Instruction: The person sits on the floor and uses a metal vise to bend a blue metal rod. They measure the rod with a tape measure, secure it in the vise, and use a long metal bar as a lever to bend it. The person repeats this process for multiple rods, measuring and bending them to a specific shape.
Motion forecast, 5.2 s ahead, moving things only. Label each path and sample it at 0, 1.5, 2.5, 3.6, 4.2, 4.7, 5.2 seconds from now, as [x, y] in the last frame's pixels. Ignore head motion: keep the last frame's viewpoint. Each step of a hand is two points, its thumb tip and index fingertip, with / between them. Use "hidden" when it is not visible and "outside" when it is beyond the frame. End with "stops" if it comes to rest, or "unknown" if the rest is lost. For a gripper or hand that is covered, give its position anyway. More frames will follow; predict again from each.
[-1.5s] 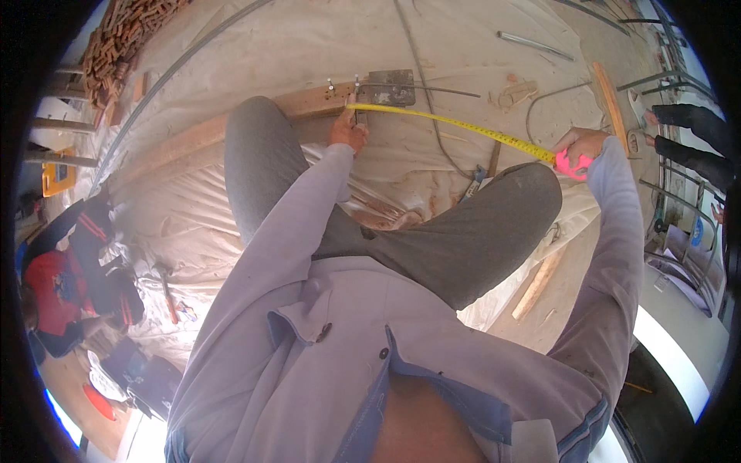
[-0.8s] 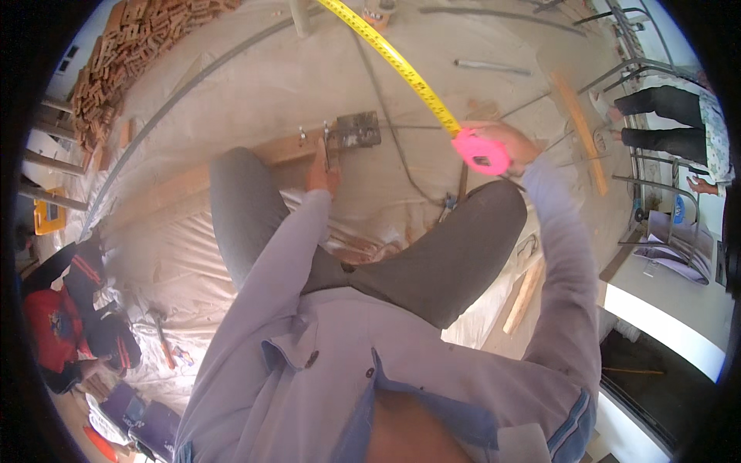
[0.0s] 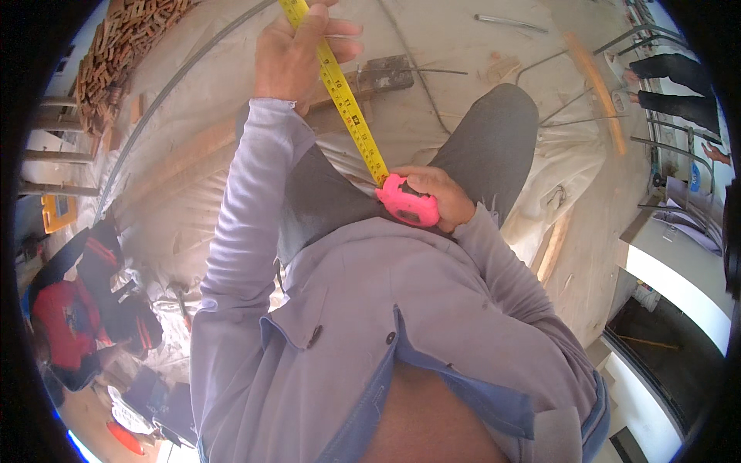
pink tape measure: [408, 201] [401, 186] [396, 188] [448, 143] [470, 86] [425, 87] [429, 77]
left hand: [320, 5]/[330, 3] [344, 39]/[356, 44] [357, 112]/[369, 114] [339, 100]/[343, 87] [359, 105]/[369, 111] stops
right hand: [410, 177]/[385, 177] [403, 153]/[384, 161] [395, 158]/[382, 165] [435, 135]/[421, 118] [468, 95]/[464, 84] [421, 94]/[420, 82] [427, 85]/[430, 73]

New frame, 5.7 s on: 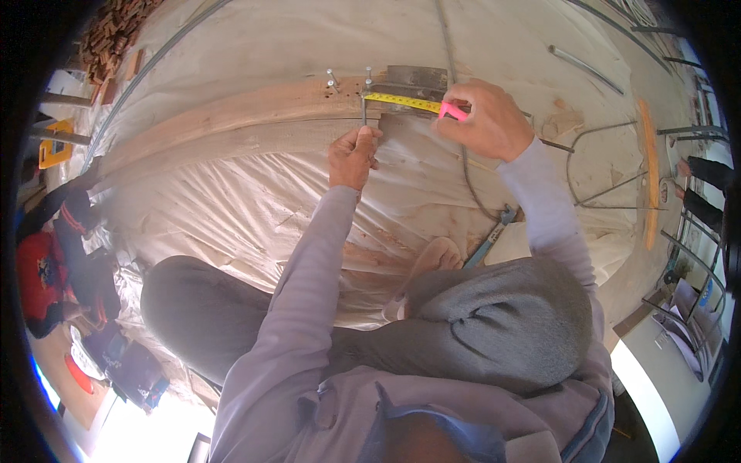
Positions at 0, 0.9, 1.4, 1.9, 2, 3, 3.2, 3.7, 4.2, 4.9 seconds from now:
pink tape measure: [455, 112] [461, 113] [466, 114] [475, 118] [476, 121] [473, 117] [473, 116] [469, 143] [466, 196] [498, 175]
left hand: [367, 128]/[379, 136] [367, 123]/[378, 134] [366, 122]/[377, 137] [368, 121]/[378, 136] [368, 119]/[378, 135] [369, 120]/[379, 134] [368, 122]/[379, 136] [367, 121]/[379, 132] [365, 122]/[371, 122] [364, 122]/[371, 118]
right hand: [449, 124]/[461, 111] [450, 117]/[464, 110] [449, 110]/[460, 105] [448, 107]/[464, 110] [447, 108]/[458, 110] [445, 105]/[457, 105] [445, 102]/[459, 104] [452, 140]/[456, 137] [459, 205]/[464, 185] [496, 169]/[483, 147]

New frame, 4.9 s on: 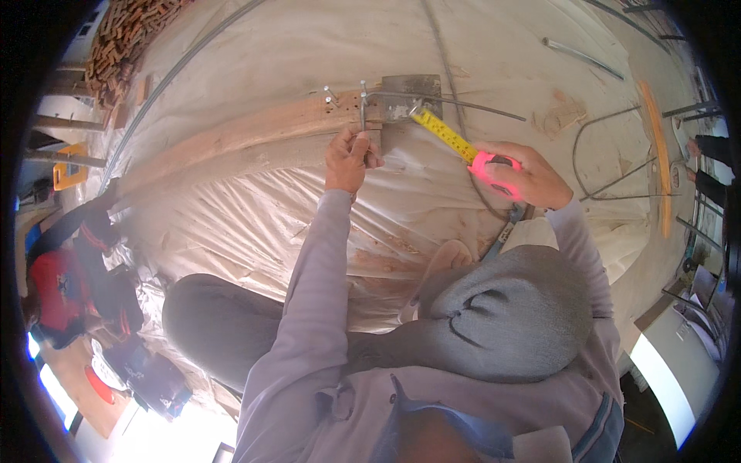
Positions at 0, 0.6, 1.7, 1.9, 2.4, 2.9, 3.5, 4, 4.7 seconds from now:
pink tape measure: [497, 172] [465, 134] [452, 126] [519, 148] [506, 146] [517, 180] [514, 176] [522, 147] [507, 157]
thin bent steel rod: [420, 97] [423, 95] [417, 96] [420, 95] [436, 98] [422, 93] stops
left hand: [365, 133]/[372, 128] [369, 134]/[376, 142] [369, 135]/[377, 132] [366, 135]/[376, 135] [370, 129]/[378, 136] [367, 135]/[373, 137] [370, 131]/[374, 141] [368, 128]/[362, 131] [368, 127]/[359, 99]
right hand: [494, 167]/[480, 147] [460, 145]/[455, 127] [448, 135]/[442, 120] [521, 126]/[497, 108] [520, 125]/[487, 113] [535, 164]/[500, 142] [524, 168]/[501, 147] [530, 136]/[511, 117] [498, 159]/[487, 139]

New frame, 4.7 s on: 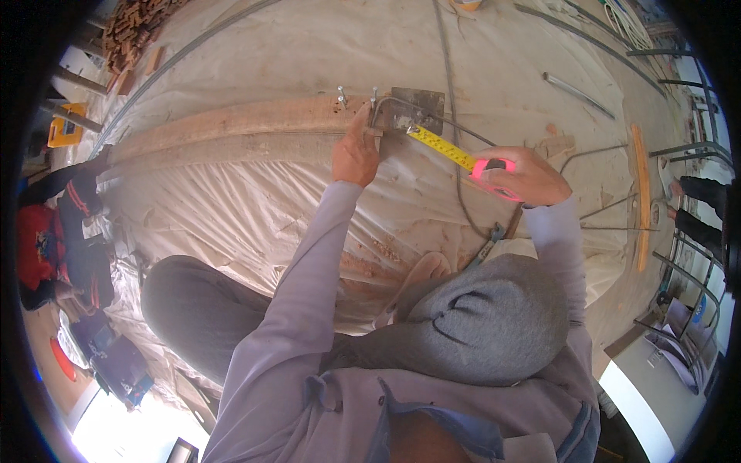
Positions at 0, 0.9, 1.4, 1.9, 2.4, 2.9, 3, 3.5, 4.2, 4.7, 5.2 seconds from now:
pink tape measure: [498, 177] [472, 159] [465, 149] [466, 140] [468, 157] [455, 204] [442, 212] [413, 230] [421, 229] stops
long blue metal bending bar: [478, 257] [478, 257] [478, 257] [478, 257] [478, 257] [478, 257] [478, 257] [478, 257] [455, 281] [490, 295] [552, 161]
right hand: [489, 178]/[481, 160] [455, 156]/[457, 151] [442, 140]/[449, 137] [447, 140]/[452, 136] [458, 165]/[460, 158] [446, 215]/[447, 204] [437, 224]/[439, 213] [403, 250]/[399, 226] [430, 326]/[427, 333] [502, 323]/[498, 327] [602, 196]/[614, 191]

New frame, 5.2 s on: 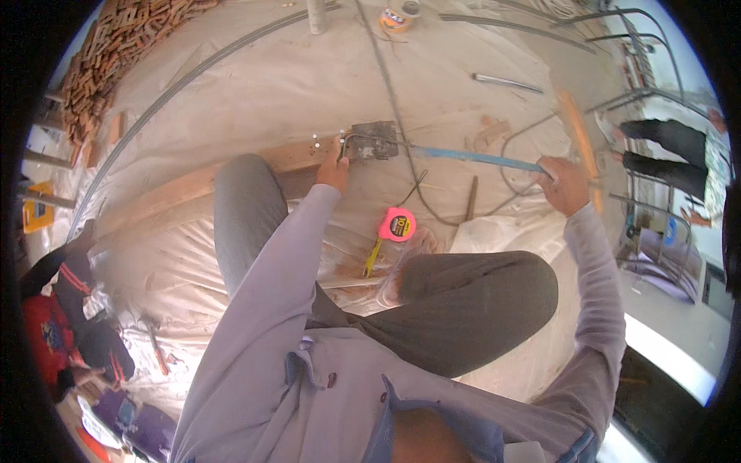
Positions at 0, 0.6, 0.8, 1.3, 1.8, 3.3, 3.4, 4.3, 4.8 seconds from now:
thin bent steel rod: [386, 140] [378, 144] [378, 145] [375, 145] [375, 141] [375, 140] [376, 140] [374, 150] [375, 153]
long blue metal bending bar: [486, 160] [445, 94] [438, 92] [419, 89] [426, 90] [430, 96] [430, 97] [431, 98] [438, 110]
left hand: [345, 158]/[337, 136] [337, 161]/[327, 140] [339, 165]/[329, 148] [340, 165]/[332, 144] [341, 162]/[334, 140] [342, 166]/[322, 145] [343, 166]/[320, 148] [443, 148]/[445, 167] [446, 160]/[442, 177]
right hand: [533, 172]/[543, 165] [467, 86]/[466, 74] [458, 80]/[458, 71] [433, 78]/[437, 60] [441, 76]/[443, 58] [451, 69]/[451, 66] [451, 69]/[451, 66] [452, 69]/[453, 69] [462, 88]/[462, 84]

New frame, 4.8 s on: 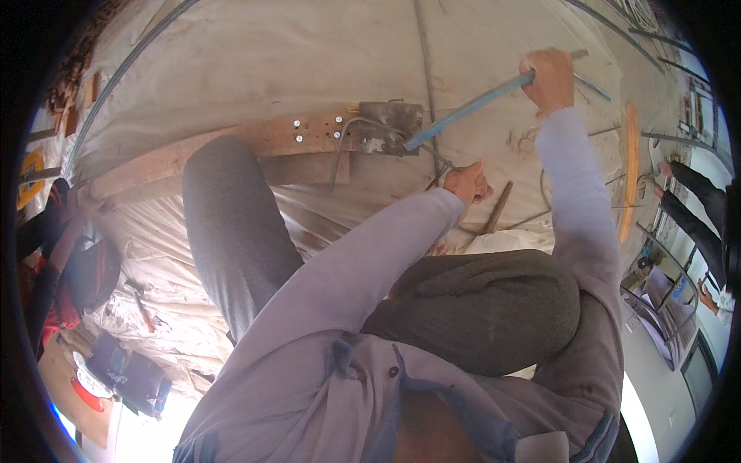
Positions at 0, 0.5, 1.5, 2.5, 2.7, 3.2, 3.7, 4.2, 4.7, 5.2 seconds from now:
thin bent steel rod: [391, 130] [389, 128] [383, 127] [376, 118] [375, 119] [371, 117] [373, 110] [371, 111] [372, 112] [368, 107]
long blue metal bending bar: [489, 97] [490, 121] [492, 126] [463, 160] [463, 165] [447, 177] [462, 158] [446, 171] [442, 175] [449, 172]
left hand: [481, 159]/[471, 180] [469, 181]/[453, 200] [472, 204]/[466, 211] [416, 210]/[407, 223] [416, 217]/[401, 228] [384, 222]/[374, 220] [391, 223]/[375, 220] [388, 223]/[374, 221] [384, 223]/[368, 222] [390, 201]/[374, 206]
right hand: [526, 73]/[529, 69] [533, 111]/[534, 109] [538, 117]/[540, 114] [512, 191]/[521, 189] [507, 193]/[519, 188] [484, 218]/[497, 224] [505, 188]/[519, 187] [486, 214]/[498, 216] [481, 233]/[494, 229] [498, 208]/[507, 201]

